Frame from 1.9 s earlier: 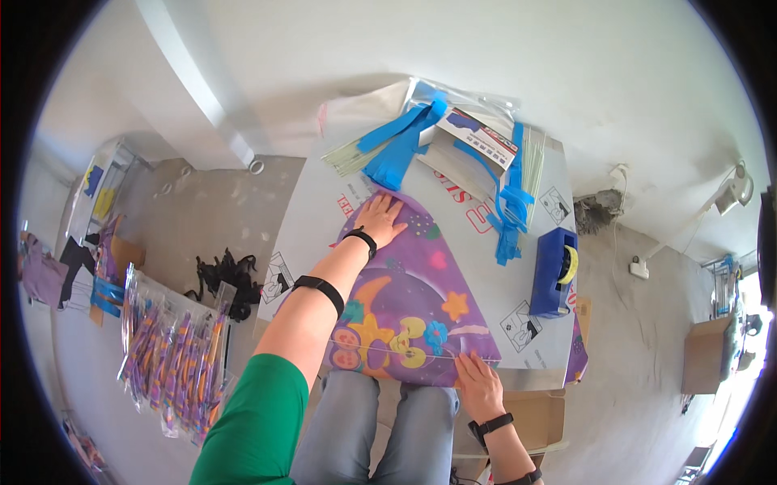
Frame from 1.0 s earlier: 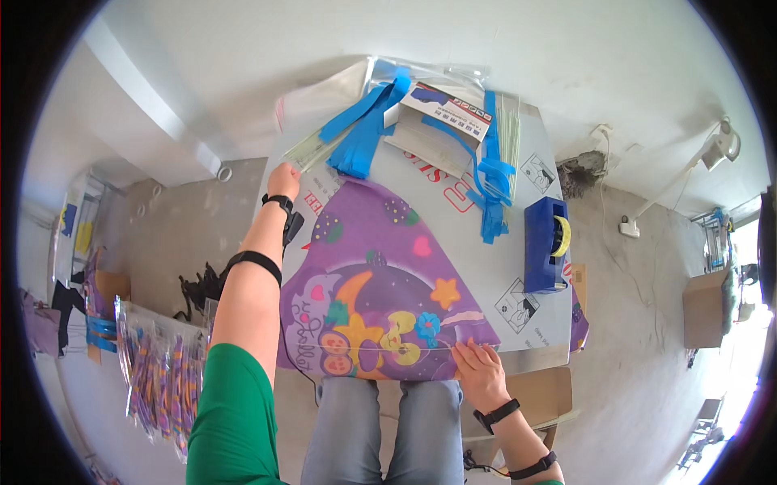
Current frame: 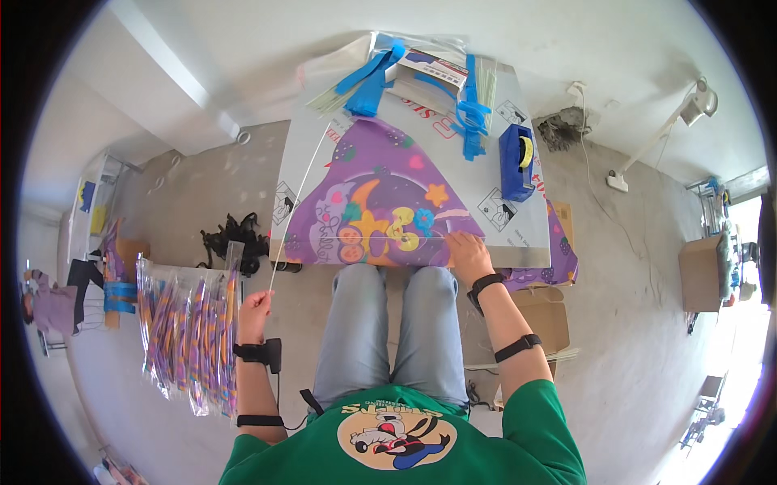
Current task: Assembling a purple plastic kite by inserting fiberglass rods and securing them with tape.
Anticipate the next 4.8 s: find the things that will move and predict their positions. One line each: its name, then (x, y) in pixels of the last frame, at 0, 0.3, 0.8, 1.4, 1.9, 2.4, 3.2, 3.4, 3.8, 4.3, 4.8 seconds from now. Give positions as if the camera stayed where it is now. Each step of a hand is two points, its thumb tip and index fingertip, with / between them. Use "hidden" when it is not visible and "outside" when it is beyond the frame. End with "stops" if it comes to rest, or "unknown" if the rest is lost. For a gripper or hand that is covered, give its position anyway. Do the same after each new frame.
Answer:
thin white fiberglass rod: (295, 201) (317, 213) (467, 292) (494, 261) (486, 260) stops
left hand: (269, 294)/(272, 292) (286, 305)/(290, 302) (358, 321)/(360, 319) (341, 257)/(345, 236) stops
right hand: (455, 253)/(447, 237) (440, 260)/(435, 241) (476, 285)/(469, 286) (483, 259)/(480, 241) (475, 256)/(474, 239) stops

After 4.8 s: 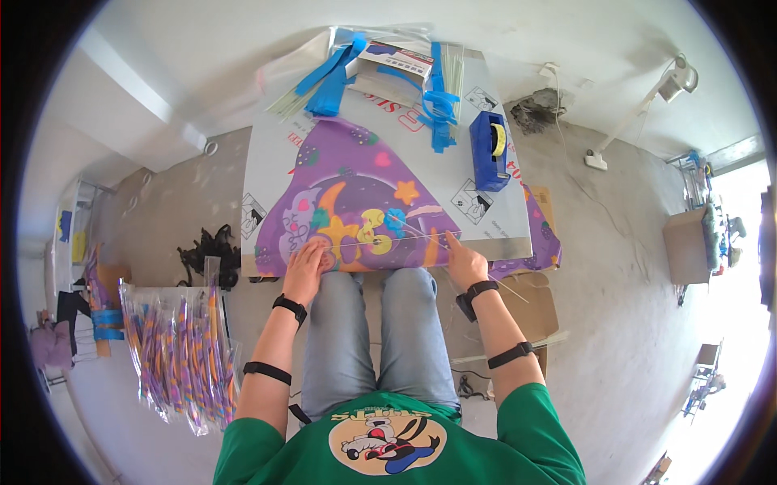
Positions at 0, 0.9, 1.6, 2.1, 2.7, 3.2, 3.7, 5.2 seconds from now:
thin white fiberglass rod: (464, 258) (460, 286) (471, 280) (471, 285) (491, 287) (479, 280) (404, 220) (274, 141)
long clear tape strip: hidden hidden (498, 169) (497, 208) (487, 284) (485, 281) (501, 283) (503, 283)
left hand: (319, 266)/(322, 246) (458, 293)/(459, 285) (470, 276)/(469, 279) (475, 269)/(474, 272) (489, 251)/(487, 253) (481, 252)/(478, 255) (387, 200)/(387, 203) (277, 151)/(271, 146)
right hand: (450, 254)/(448, 234) (461, 300)/(460, 298) (497, 171)/(497, 173) (509, 228)/(506, 234) (488, 372)/(483, 375) (490, 373)/(485, 375) (507, 378)/(505, 379) (494, 380)/(495, 379)

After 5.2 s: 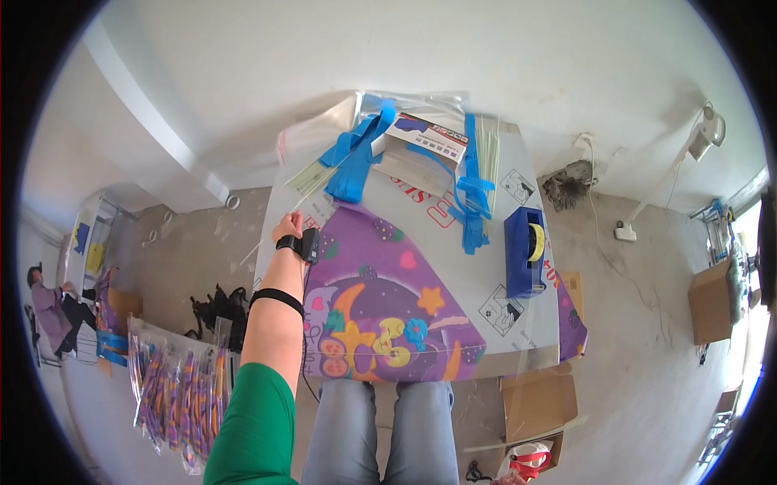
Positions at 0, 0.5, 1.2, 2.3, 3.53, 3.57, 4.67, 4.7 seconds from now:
long clear tape strip: (523, 388) (517, 382) (515, 397) (503, 395) (388, 387) (388, 386) (394, 350) (392, 350)
left hand: (294, 223)/(289, 216) (287, 207)/(300, 207) (507, 309)/(509, 313) (516, 285)/(512, 288) (258, 380)/(258, 375) (256, 377)/(255, 372) (278, 347)/(276, 344) (278, 346)/(277, 343)
right hand: (501, 483)/(503, 481) (502, 482)/(502, 482) outside outside (530, 401)/(531, 396) (529, 395)/(530, 389) (521, 334)/(520, 334) (521, 333)/(520, 333)

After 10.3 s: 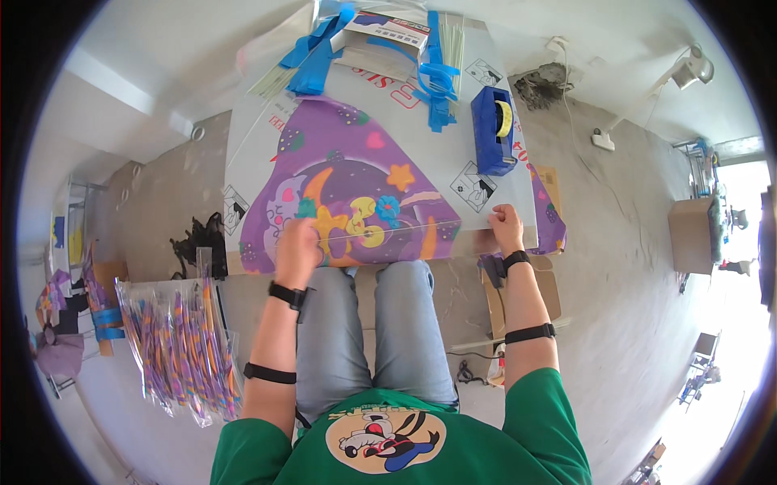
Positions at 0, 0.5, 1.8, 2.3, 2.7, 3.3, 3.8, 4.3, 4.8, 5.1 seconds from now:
purple cartoon plastic kite: (344, 194) (344, 194) (344, 194) (338, 195) (340, 196) (341, 204) (333, 219) outside (321, 118) (321, 141)
long clear tape strip: (376, 232) (360, 237) (358, 231) (358, 231) hidden hidden hidden hidden hidden hidden
short clear tape piece: hidden hidden (473, 218) (478, 217) (479, 217) (472, 213) (503, 192) (655, 187) (472, 248) (418, 254)
left hand: (307, 239)/(306, 224) (420, 257)/(428, 227) (433, 225)/(437, 203) (299, 165)/(277, 141) (305, 155)/(289, 134) (288, 135)/(282, 128) (261, 73)/(258, 63) unknown
right hand: (487, 215)/(491, 208) (482, 215)/(486, 209) (479, 218)/(480, 211) (481, 218)/(484, 211) (482, 218)/(483, 211) (476, 218)/(477, 213) (510, 196)/(513, 188) (634, 234)/(650, 222) (479, 270)/(478, 250) (433, 274)/(426, 257)

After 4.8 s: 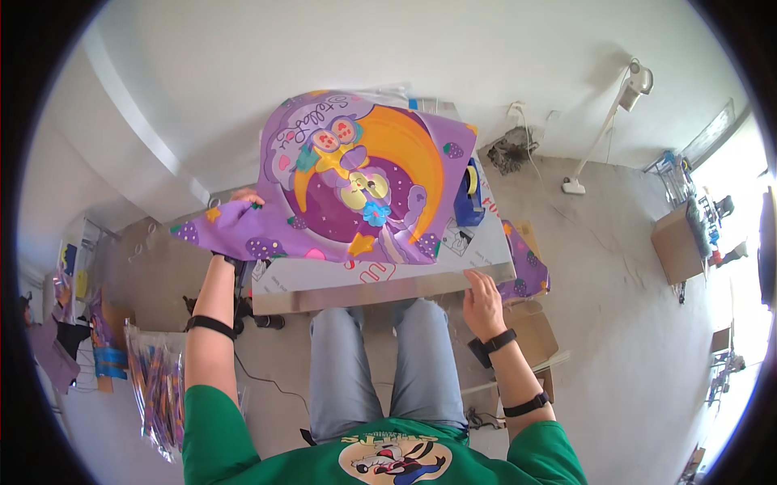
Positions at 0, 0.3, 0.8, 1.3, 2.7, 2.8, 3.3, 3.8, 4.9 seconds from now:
purple cartoon plastic kite: (352, 179) (345, 205) (349, 232) (353, 235) (343, 224) (339, 222) (330, 212) (337, 214) (344, 210)
short clear tape piece: (464, 274) (423, 289) (396, 311) (400, 320) (403, 262) (396, 260) hidden hidden hidden
left hand: (257, 213)/(260, 206) (254, 221)/(258, 213) (235, 300)/(225, 295) (384, 307)/(389, 315) (399, 275)/(393, 268) (389, 276)/(383, 268) (336, 282)/(348, 287) (325, 275)/(339, 277) (365, 296)/(362, 297)
right hand: (472, 292)/(469, 274) (436, 305)/(430, 290) (410, 331)/(405, 319) (411, 343)/(405, 328) (415, 253)/(411, 247) (410, 254)/(407, 249) (369, 271)/(376, 270) (384, 278)/(387, 272) (463, 233)/(465, 225)

